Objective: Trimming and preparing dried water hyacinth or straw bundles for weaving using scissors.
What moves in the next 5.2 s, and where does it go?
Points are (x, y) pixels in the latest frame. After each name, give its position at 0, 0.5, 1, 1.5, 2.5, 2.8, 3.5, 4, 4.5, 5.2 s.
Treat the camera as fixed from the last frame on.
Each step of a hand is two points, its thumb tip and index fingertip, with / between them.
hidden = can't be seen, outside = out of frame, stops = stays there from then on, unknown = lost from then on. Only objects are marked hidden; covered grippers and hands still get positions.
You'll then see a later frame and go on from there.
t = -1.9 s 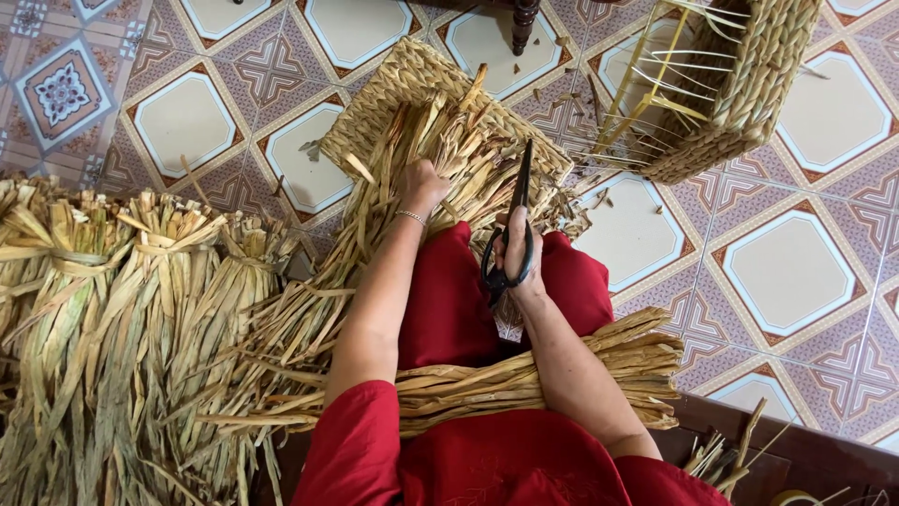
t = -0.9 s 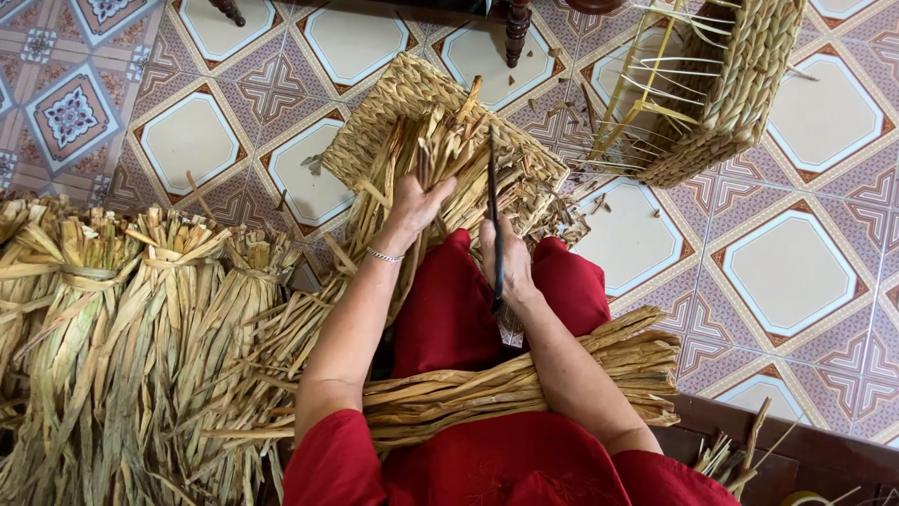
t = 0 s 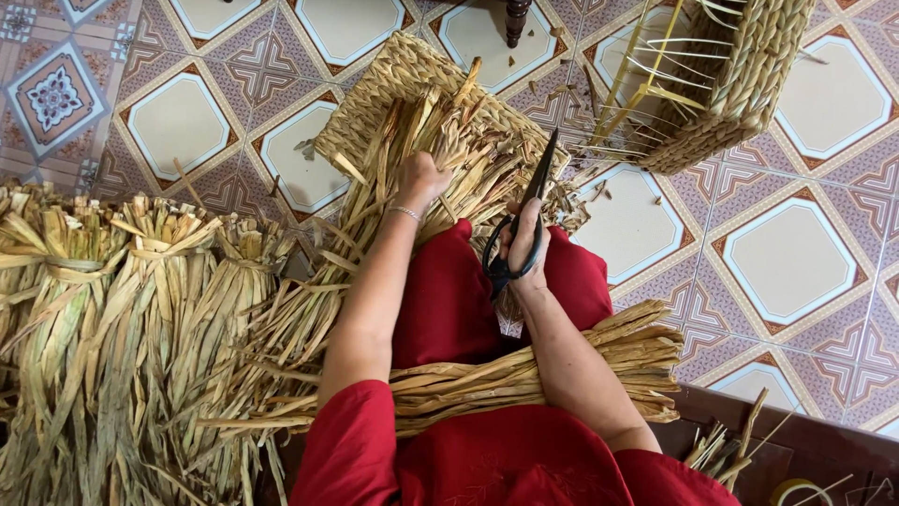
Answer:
black scissors: (527, 215) (493, 215) (498, 216) (489, 225) (476, 235) (475, 232) (472, 221) (486, 211) (530, 207) (511, 204)
handful of dried hyacinth stalks: (419, 180) (404, 189) (403, 194) (409, 201) (119, 284) (188, 262) (364, 208) (361, 204) (429, 251) (465, 195)
left hand: (447, 175)/(437, 179) (445, 169)/(415, 161) (446, 192)/(447, 187) (461, 199)/(457, 192) outside (181, 132)/(161, 123) (366, 178)/(367, 178) (387, 175)/(372, 166) (452, 255)/(453, 240) (494, 197)/(492, 186)
right hand: (539, 202)/(506, 209) (495, 211)/(481, 232) (492, 216)/(488, 217) (478, 226)/(487, 222) (460, 236)/(475, 243) (462, 234)/(475, 242) (460, 231)/(470, 238) (483, 212)/(475, 231) (498, 215)/(510, 210) (484, 230)/(488, 204)

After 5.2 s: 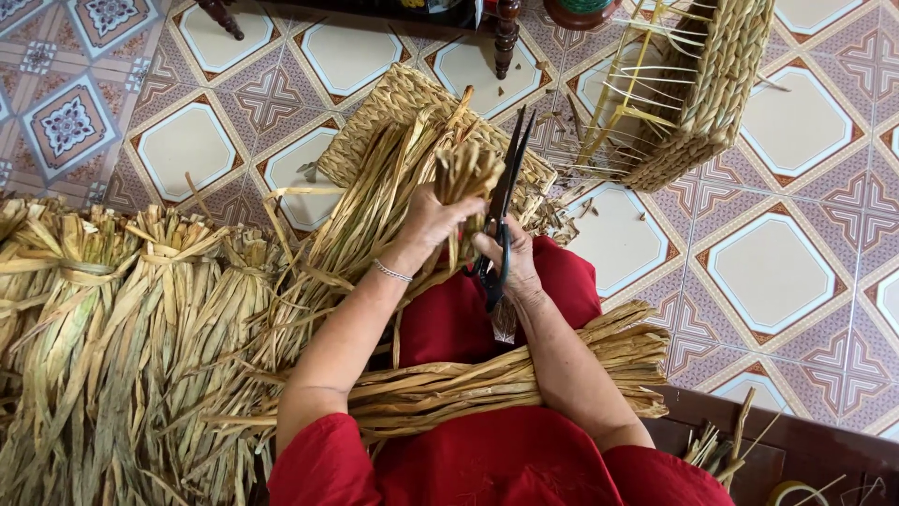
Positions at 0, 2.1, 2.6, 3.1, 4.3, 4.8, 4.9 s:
black scissors: (500, 214) (359, 300) (367, 316) (495, 211) (532, 203) (494, 251) (484, 250)
handful of dried hyacinth stalks: (457, 204) hidden (83, 164) (245, 86) hidden hidden hidden
right hand: (476, 238)/(479, 214) (372, 330)/(365, 285) (357, 334)/(355, 305) (486, 233)/(492, 221) (524, 223)/(527, 203) (524, 240)/(474, 254) (516, 233)/(461, 257)

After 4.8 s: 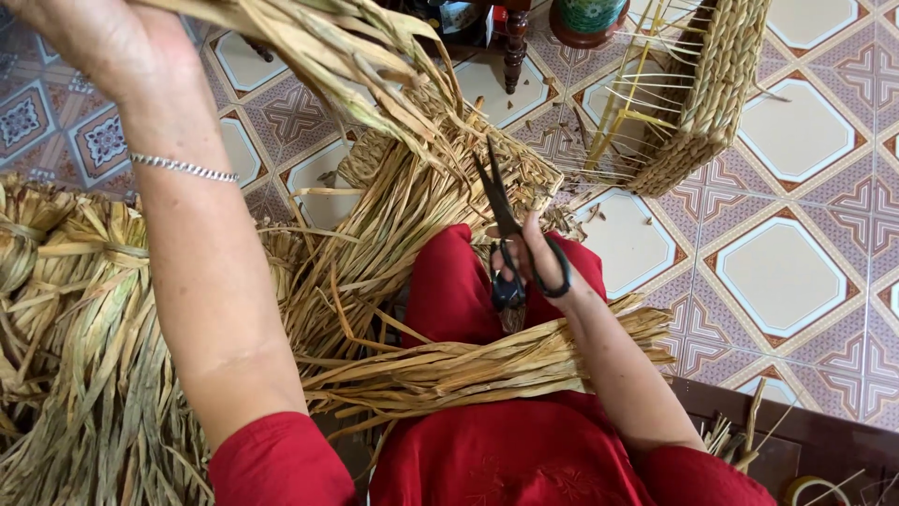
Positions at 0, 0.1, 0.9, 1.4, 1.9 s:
black scissors: (508, 228) (500, 227) (510, 225) (532, 230) (483, 271)
handful of dried hyacinth stalks: hidden hidden (247, 83) (240, 93) (235, 98)
right hand: (536, 213)/(489, 235) (528, 207)/(478, 236) (538, 203)/(487, 225) (553, 207)/(513, 221) (506, 260)/(464, 275)

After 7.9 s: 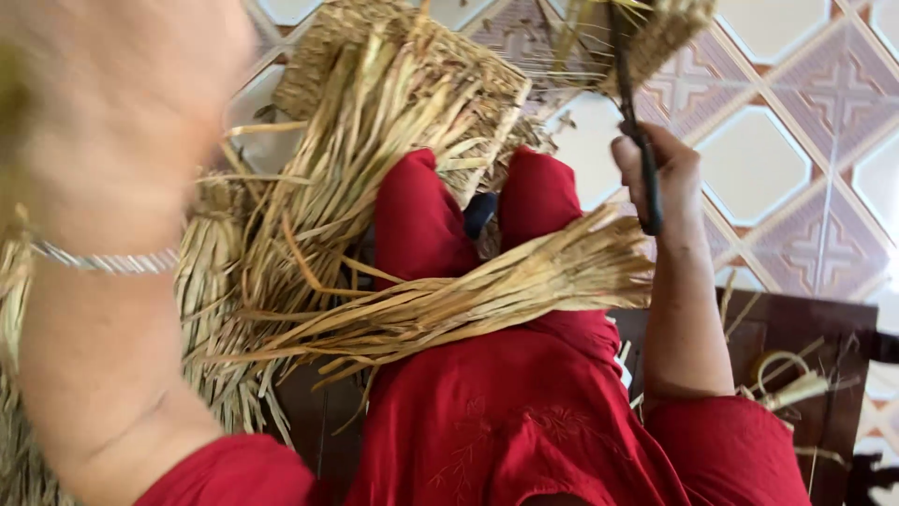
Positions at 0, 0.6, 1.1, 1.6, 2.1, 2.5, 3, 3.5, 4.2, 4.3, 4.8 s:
black scissors: (629, 119) (680, 189) (657, 192) (644, 187) (801, 171) (549, 159) (559, 175) (528, 167) (488, 175) stops
handful of dried hyacinth stalks: (17, 126) (513, 262) (511, 266) hidden hidden hidden hidden hidden hidden hidden hidden
bundle of trimmed hyacinth stalks: (471, 298) (471, 298) (481, 284) (475, 277) (484, 285) (474, 291) (485, 322) stops
handful of dried hyacinth stalks: hidden hidden hidden hidden hidden hidden hidden (405, 155) (397, 158) (398, 160) (409, 173)
left hand: (233, 12)/outside (600, 269)/(575, 208) (581, 309)/(609, 190) (548, 297)/(533, 213) (540, 302)/(546, 239) (532, 320)/(545, 251) (422, 134)/(418, 133) (428, 159)/(418, 147) (423, 150)/(414, 138) (426, 154)/(415, 142) (419, 146)/(423, 156)
right hand: (618, 143)/(625, 131) (683, 211)/(670, 186) (661, 218)/(657, 189) (641, 215)/(637, 179) (855, 176)/(761, 140) (582, 130)/(534, 141) (592, 162)/(539, 168) (544, 151)/(507, 170) (496, 173)/(476, 180) (492, 172)/(474, 179) (491, 169)/(480, 187)

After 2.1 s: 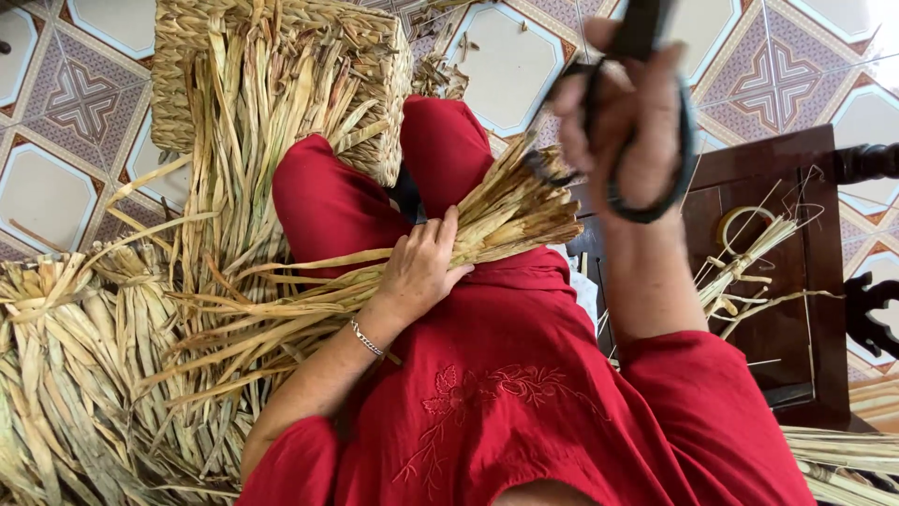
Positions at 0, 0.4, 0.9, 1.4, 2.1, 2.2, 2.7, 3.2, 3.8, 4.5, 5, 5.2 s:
black scissors: (635, 63) (429, 120) (432, 139) (404, 140) (375, 160) (369, 157) (375, 152) (370, 156) (378, 153) (409, 128) (379, 152) (379, 152)
bundle of trimmed hyacinth stalks: (407, 274) (395, 286) (396, 322) stops
handful of dried hyacinth stalks: hidden hidden hidden (305, 160) (275, 175) (278, 177) (296, 186) (298, 186) (315, 197) (304, 165) (289, 177) (292, 185)
left hand: (471, 270)/(452, 206) (471, 289)/(460, 217) (303, 137)/(300, 137) (330, 156)/(314, 147) (297, 157)/(287, 148) (302, 161)/(289, 151) (292, 155)/(305, 162) (289, 158)/(300, 163) (309, 164)/(317, 159) (314, 155)/(309, 160) (312, 158)/(315, 161) (324, 167)/(325, 169)
right hand: (683, 53)/(589, 40) (448, 78)/(407, 107) (456, 114)/(410, 139) (411, 118)/(387, 149) (377, 157)/(369, 168) (372, 157)/(366, 168) (371, 154)/(374, 174) (368, 161)/(370, 143) (369, 162)/(376, 175) (412, 123)/(398, 140) (377, 151)/(379, 173) (374, 152)/(379, 170)

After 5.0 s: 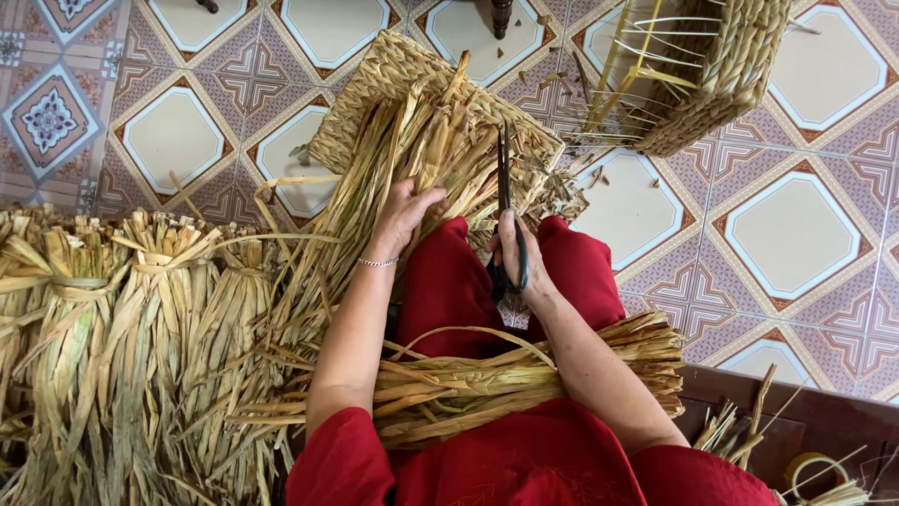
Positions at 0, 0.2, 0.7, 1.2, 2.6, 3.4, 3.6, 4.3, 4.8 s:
black scissors: (506, 211) (507, 211) (535, 207) (531, 213) (516, 211) (504, 213) stops
handful of dried hyacinth stalks: (416, 197) (416, 205) (419, 187) (433, 190) (424, 196) stops
left hand: (443, 190)/(442, 192) (451, 202)/(449, 203) (450, 178)/(427, 169) (459, 191)/(443, 188) (453, 199)/(449, 183) (457, 192)/(454, 190) (456, 190)/(454, 181) (447, 184)/(436, 171) (453, 196)/(443, 183)
right hand: (509, 211)/(493, 226) (507, 212)/(495, 224) (540, 201)/(515, 213) (536, 201)/(514, 214) (511, 212)/(497, 220) (496, 219)/(501, 219) (493, 222)/(500, 217) (501, 221)/(505, 210) (493, 221)/(497, 219)

